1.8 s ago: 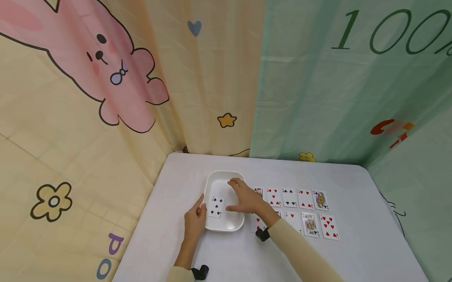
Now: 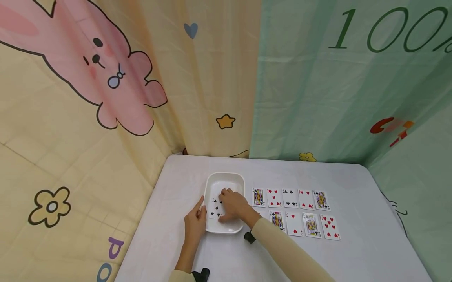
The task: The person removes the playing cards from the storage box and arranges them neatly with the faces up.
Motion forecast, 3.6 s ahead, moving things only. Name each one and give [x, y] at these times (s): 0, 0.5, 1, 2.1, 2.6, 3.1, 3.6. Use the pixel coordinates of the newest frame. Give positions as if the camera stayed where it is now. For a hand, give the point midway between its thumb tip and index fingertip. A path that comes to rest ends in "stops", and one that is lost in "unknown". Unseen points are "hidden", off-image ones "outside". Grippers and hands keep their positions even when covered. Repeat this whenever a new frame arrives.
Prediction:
five of spades playing card: [216, 208] [217, 209] [216, 209] [264, 199] [317, 209] [345, 223] [351, 228]
right hand: [217, 210] [216, 212] [217, 213] [267, 201] [321, 211] [349, 228] [355, 231]

